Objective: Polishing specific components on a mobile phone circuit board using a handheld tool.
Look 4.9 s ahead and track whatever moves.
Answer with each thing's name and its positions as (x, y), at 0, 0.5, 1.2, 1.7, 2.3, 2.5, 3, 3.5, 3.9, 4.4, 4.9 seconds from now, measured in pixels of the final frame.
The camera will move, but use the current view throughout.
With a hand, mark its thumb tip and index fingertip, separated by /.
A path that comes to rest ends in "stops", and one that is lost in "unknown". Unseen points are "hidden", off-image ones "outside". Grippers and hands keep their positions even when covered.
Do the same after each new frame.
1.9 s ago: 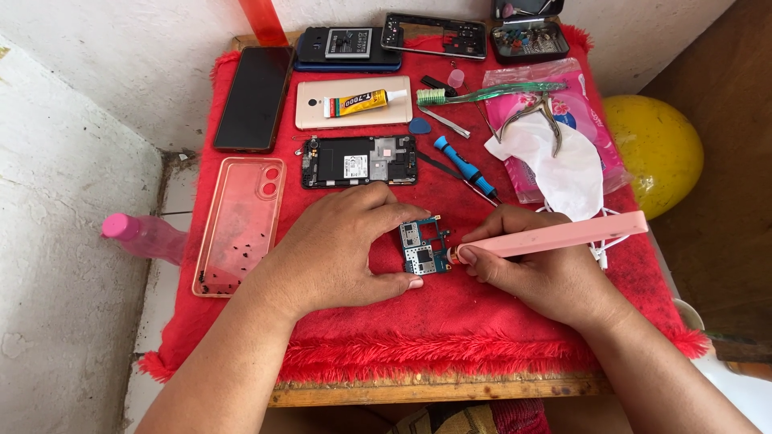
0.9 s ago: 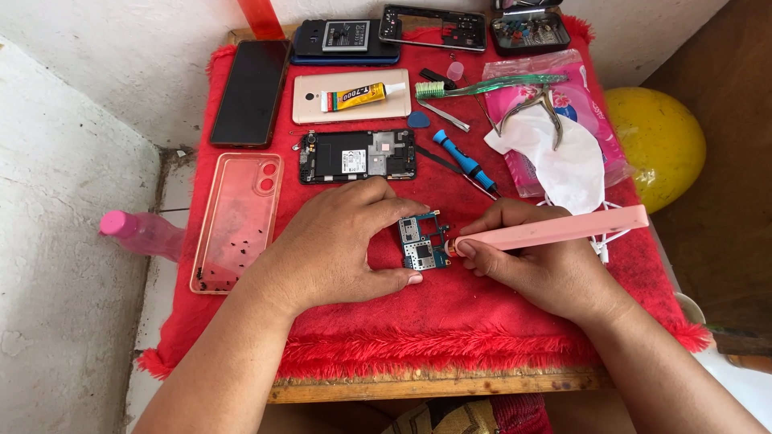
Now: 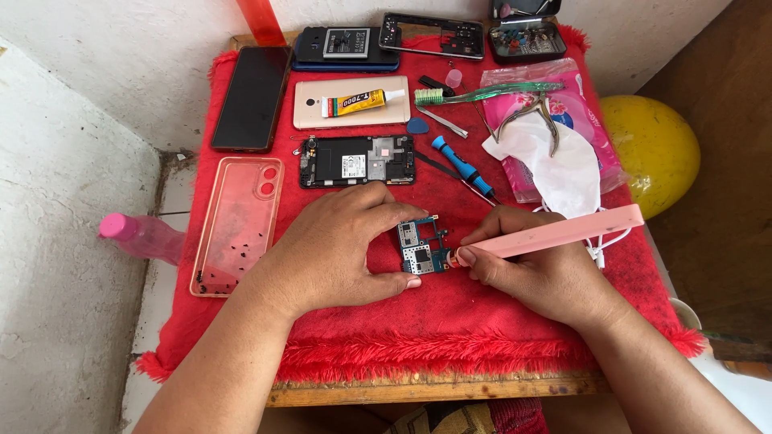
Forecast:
pink pen-shaped rotary polishing tool: (546, 235) (547, 236) (549, 259) (507, 359) (498, 347) (497, 346) (495, 349) (496, 350) (491, 351) stops
right hand: (460, 259)/(458, 253) (461, 262)/(460, 258) (467, 270)/(461, 258) (455, 317)/(471, 291) (459, 317)/(470, 293) (456, 315)/(469, 294) (453, 318)/(463, 296) (449, 320)/(460, 294) (444, 320)/(455, 293) (442, 319)/(451, 286) (442, 319)/(451, 288)

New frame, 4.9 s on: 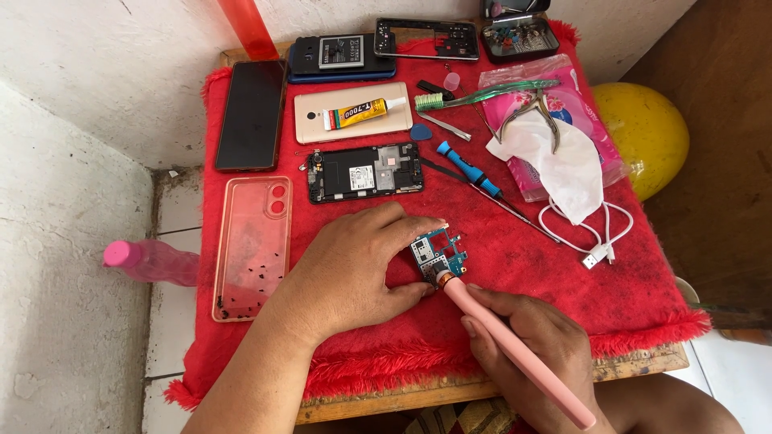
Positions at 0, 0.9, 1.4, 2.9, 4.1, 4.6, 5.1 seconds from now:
pink pen-shaped rotary polishing tool: (515, 348) (516, 346) (517, 353) (530, 353) (526, 357) stops
right hand: (468, 325)/(473, 293) (470, 324)/(473, 293) (470, 323)/(475, 296) (482, 317)/(490, 295) (476, 324)/(482, 303) stops

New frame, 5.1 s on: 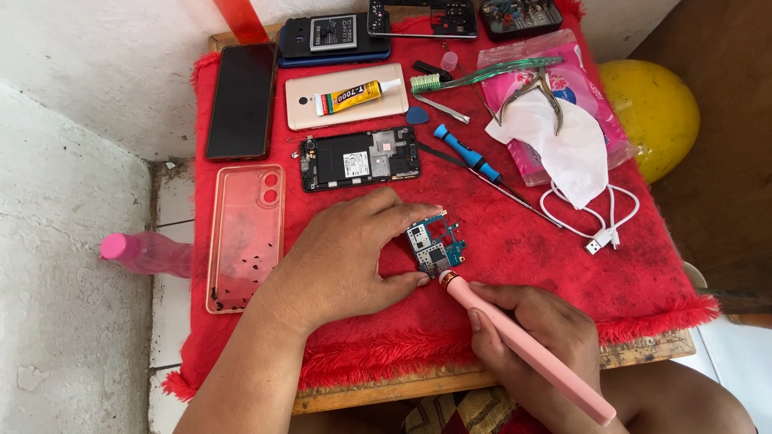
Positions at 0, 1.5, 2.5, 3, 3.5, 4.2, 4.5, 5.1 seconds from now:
pink pen-shaped rotary polishing tool: (526, 348) (528, 349) (529, 351) (557, 267) (543, 271) stops
right hand: (474, 313)/(479, 290) (477, 314)/(481, 293) (478, 317)/(479, 297) (495, 266)/(487, 265) (480, 272)/(472, 266) stops

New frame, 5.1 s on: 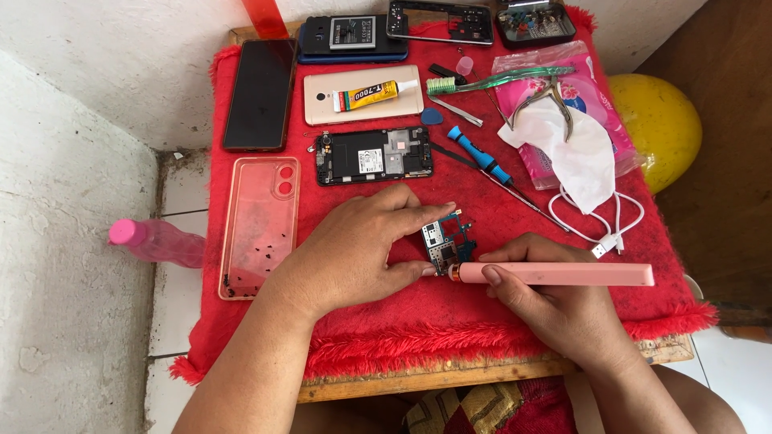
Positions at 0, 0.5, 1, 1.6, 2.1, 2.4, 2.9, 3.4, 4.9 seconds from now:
pink pen-shaped rotary polishing tool: (550, 274) (608, 274) (540, 337) (539, 339) (538, 338) (537, 339) (535, 337) (536, 336) (542, 327)
left hand: (429, 272)/(455, 205) (427, 217)/(440, 209) (438, 248)/(442, 207) (433, 257)/(448, 213) (435, 254)/(451, 214) (435, 256)/(450, 213) (435, 255)/(448, 213) (436, 255)/(451, 212) (428, 249)/(457, 207)
right hand: (487, 272)/(481, 264) (576, 258)/(536, 249) (489, 319)/(488, 282) (488, 320)/(490, 287) (488, 322)/(486, 284) (487, 323)/(486, 286) (485, 323)/(484, 282) (484, 323)/(486, 282) (491, 316)/(480, 279)

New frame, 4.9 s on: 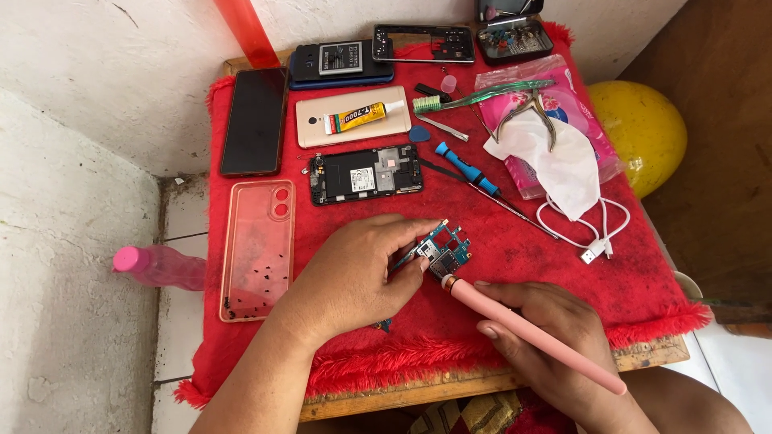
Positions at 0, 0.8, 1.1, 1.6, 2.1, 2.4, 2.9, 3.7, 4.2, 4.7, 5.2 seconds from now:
pink pen-shaped rotary polishing tool: (532, 334) (537, 337) (533, 337) (534, 338) (535, 337) (536, 340) (537, 340) (766, 336) (717, 350) (580, 291) (569, 311)
blue-green phone circuit board: (442, 251) (440, 252) (441, 251) (441, 250) (440, 251) (440, 252) (441, 252) (452, 270) (452, 270) (448, 267) (432, 257)
left hand: (419, 263)/(444, 221) (420, 262)/(442, 220) (418, 262)/(444, 220) (418, 262)/(443, 220) (417, 261)/(440, 219) (418, 262)/(441, 219) (419, 260)/(441, 219) outside/(584, 353) (608, 386)/(566, 345) (430, 285)/(407, 248) (428, 279)/(396, 246)
right hand: (482, 325)/(471, 289) (489, 327)/(478, 290) (484, 328)/(475, 291) (486, 328)/(477, 291) (486, 326)/(477, 292) (486, 328)/(481, 293) (487, 327)/(479, 295) outside/(762, 287) (764, 340)/(685, 313) (529, 288)/(503, 260) (484, 297)/(491, 283)

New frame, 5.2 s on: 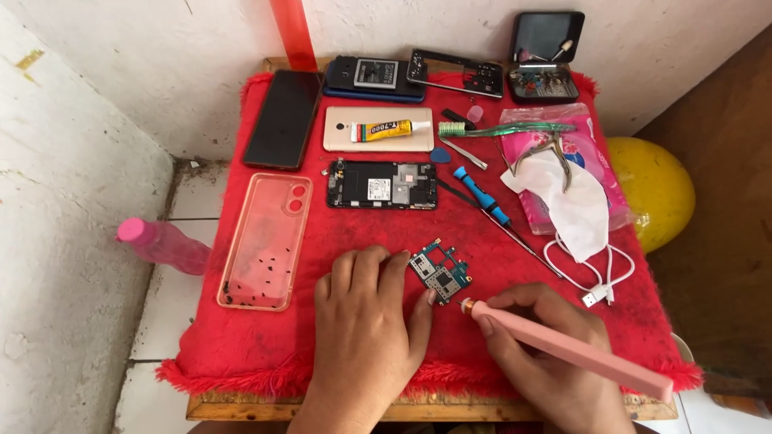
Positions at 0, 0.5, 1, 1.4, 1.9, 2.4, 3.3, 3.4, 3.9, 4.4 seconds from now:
pink pen-shaped rotary polishing tool: (564, 347) (544, 342) (541, 342) (541, 342) (544, 341) (546, 343) (542, 344) (543, 346) (552, 339) (551, 347)
blue-green phone circuit board: (439, 271) (439, 274) (439, 273) (441, 273) (441, 274) (439, 276) (438, 275) (438, 275) (458, 281) (458, 281)
left hand: (429, 293)/(403, 256) (421, 293)/(405, 262) (422, 293)/(404, 264) (422, 294)/(405, 265) (423, 294)/(404, 263) (423, 294)/(403, 267) (423, 295)/(403, 266) (423, 294)/(403, 265) outside/(487, 388) (455, 230)/(426, 231)
right hand: (482, 320)/(490, 309) (469, 319)/(465, 309) (464, 319)/(461, 312) (465, 321)/(460, 314) (469, 321)/(465, 311) (469, 317)/(466, 310) (467, 320)/(465, 308) (470, 318)/(464, 309) (498, 309)/(478, 299) (496, 314)/(482, 310)

